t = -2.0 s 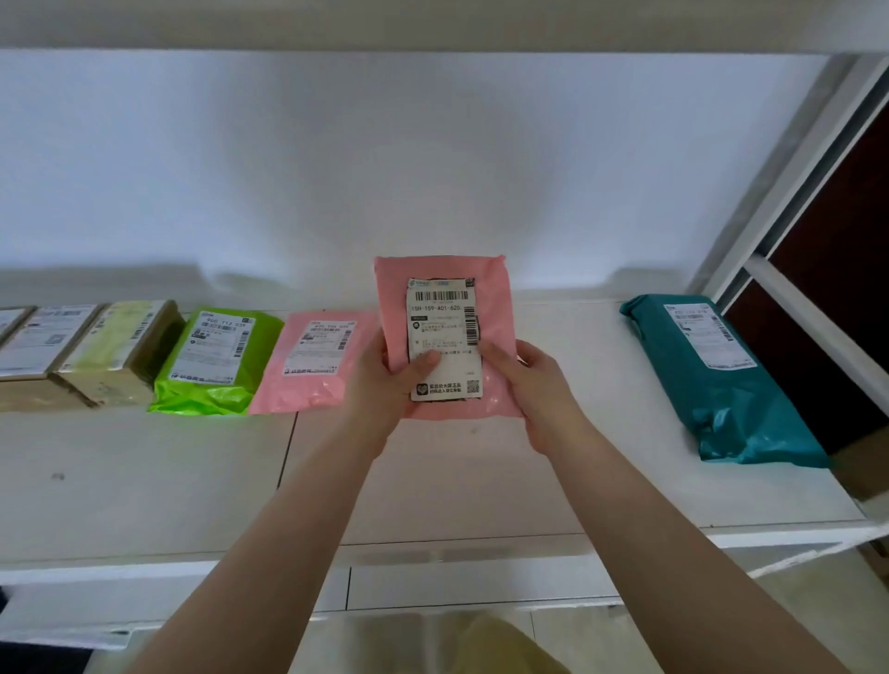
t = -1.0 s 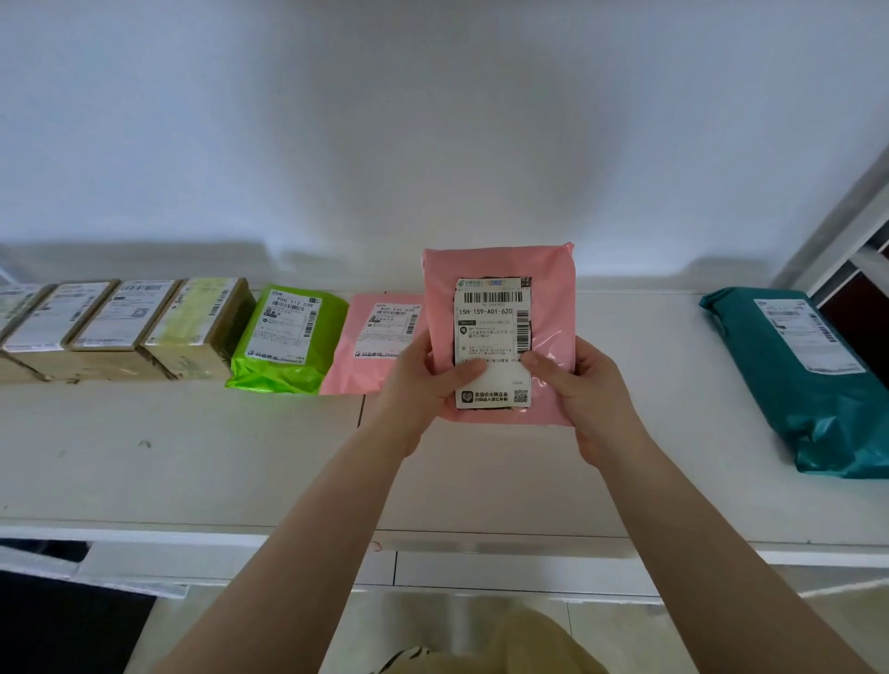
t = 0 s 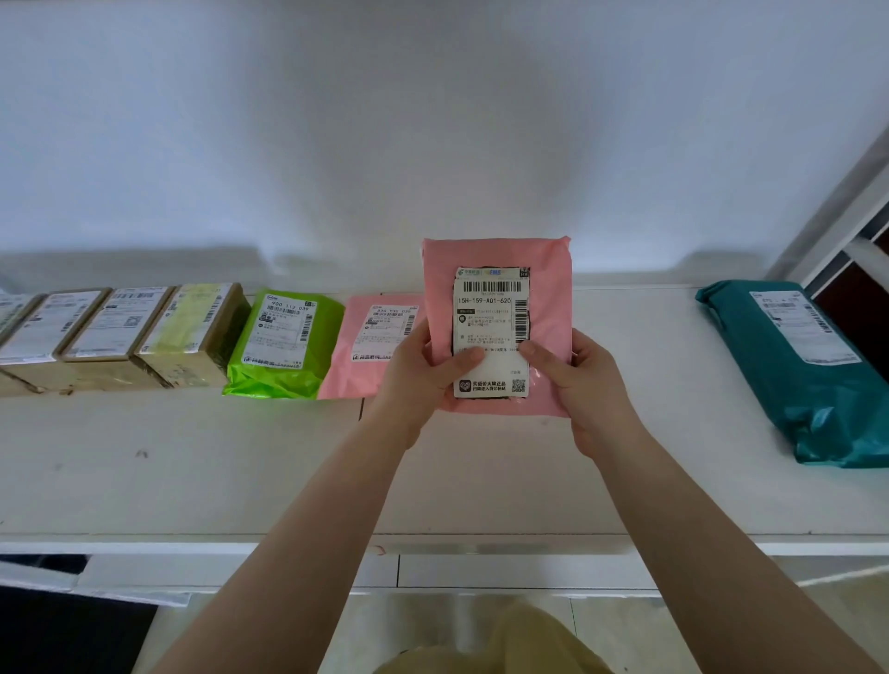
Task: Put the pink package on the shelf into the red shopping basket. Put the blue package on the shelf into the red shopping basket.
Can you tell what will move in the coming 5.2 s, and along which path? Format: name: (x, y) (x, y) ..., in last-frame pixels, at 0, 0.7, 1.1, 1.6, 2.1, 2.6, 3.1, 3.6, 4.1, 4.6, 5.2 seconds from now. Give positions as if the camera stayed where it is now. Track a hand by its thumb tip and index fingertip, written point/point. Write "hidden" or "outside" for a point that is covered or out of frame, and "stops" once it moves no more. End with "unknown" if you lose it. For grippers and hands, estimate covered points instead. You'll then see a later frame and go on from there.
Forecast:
small pink mailer package: (497, 325) (496, 335) (482, 344) stops
teal blue mailer package: (807, 368) (807, 368) (807, 368) (807, 368) (807, 368) (807, 368) (804, 362) (708, 355) (633, 342) (605, 369) (591, 368)
left hand: (483, 353)/(473, 324) (462, 346)/(424, 304) (461, 354)/(436, 318) (463, 363)/(443, 331) (504, 348)/(487, 324) (672, 373)/(648, 356) (780, 383)/(728, 387) (727, 352)/(698, 366) (654, 342)/(618, 325) (620, 378)/(586, 352) (592, 373)/(568, 350)
right hand: (519, 349)/(524, 337) (518, 333)/(547, 319) (499, 344)/(515, 340) (494, 355)/(529, 339) (552, 335)/(574, 335) (849, 407)/(782, 424) (835, 434)/(810, 439) (738, 424)/(737, 424) (734, 329)/(724, 328) (683, 383)/(673, 346) (665, 383)/(658, 346)

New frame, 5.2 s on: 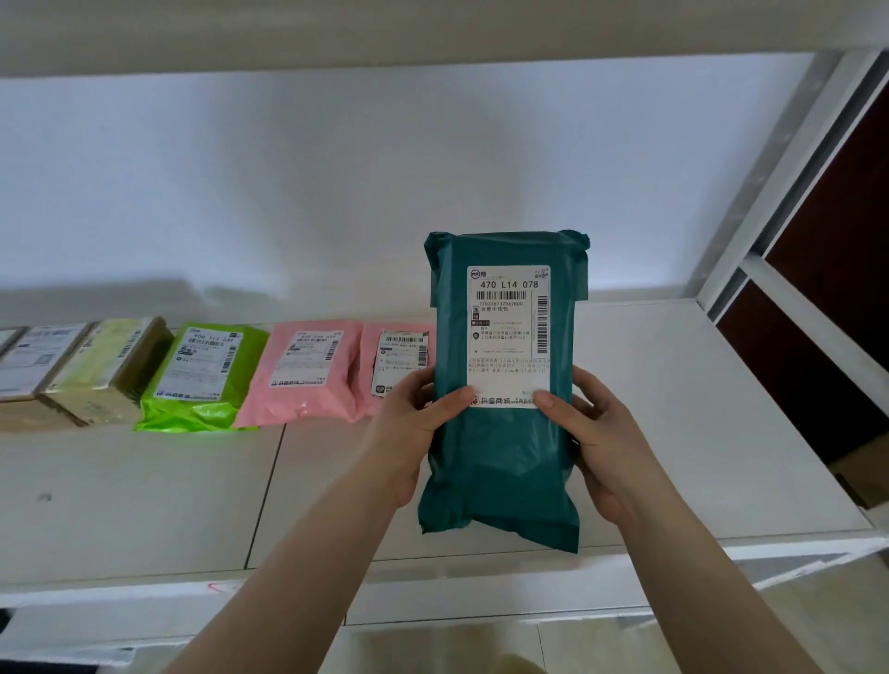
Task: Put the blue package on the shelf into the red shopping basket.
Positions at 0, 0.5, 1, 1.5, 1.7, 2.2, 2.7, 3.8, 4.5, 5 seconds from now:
teal blue mailer package: (504, 386) (509, 392) (547, 494) outside outside hidden outside outside outside outside
left hand: (475, 391)/(461, 370) (476, 400)/(462, 380) (482, 529)/(483, 484) outside outside unknown
right hand: (535, 397)/(545, 362) (535, 404)/(550, 375) (554, 583)/(585, 536) outside outside unknown

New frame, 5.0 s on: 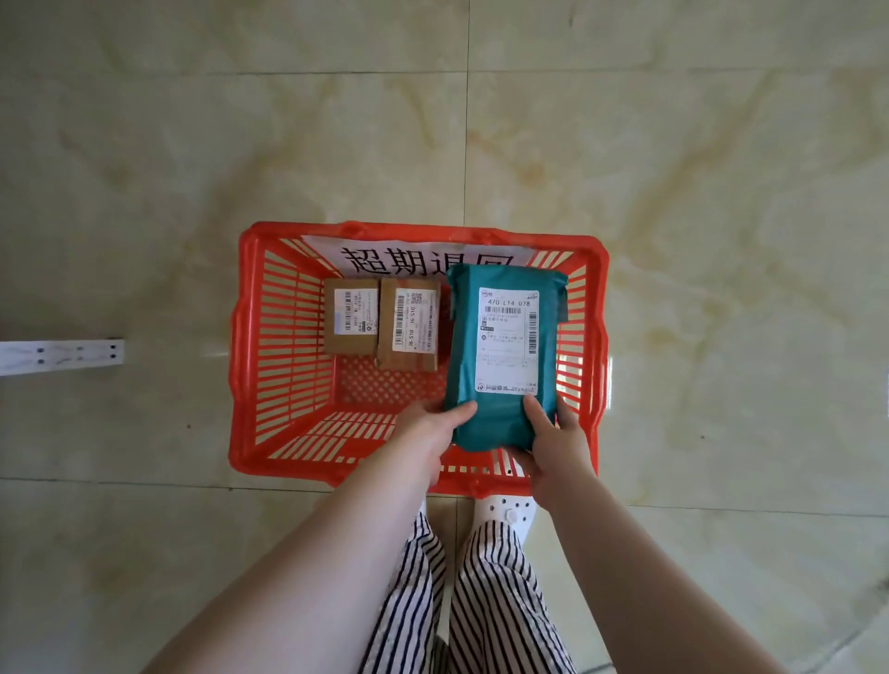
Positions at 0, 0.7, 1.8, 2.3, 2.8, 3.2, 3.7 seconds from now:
teal blue mailer package: (504, 356) (505, 341) (494, 335) stops
left hand: (487, 400)/(459, 409) (480, 378)/(454, 366) (469, 348)/(454, 377) (469, 341)/(458, 376) (479, 334)/(457, 364) stops
right hand: (524, 397)/(543, 386) (521, 384)/(547, 369) (524, 355)/(535, 357) (525, 352)/(535, 354) (519, 347)/(534, 356) (522, 350)/(534, 362) (520, 351)/(534, 364)

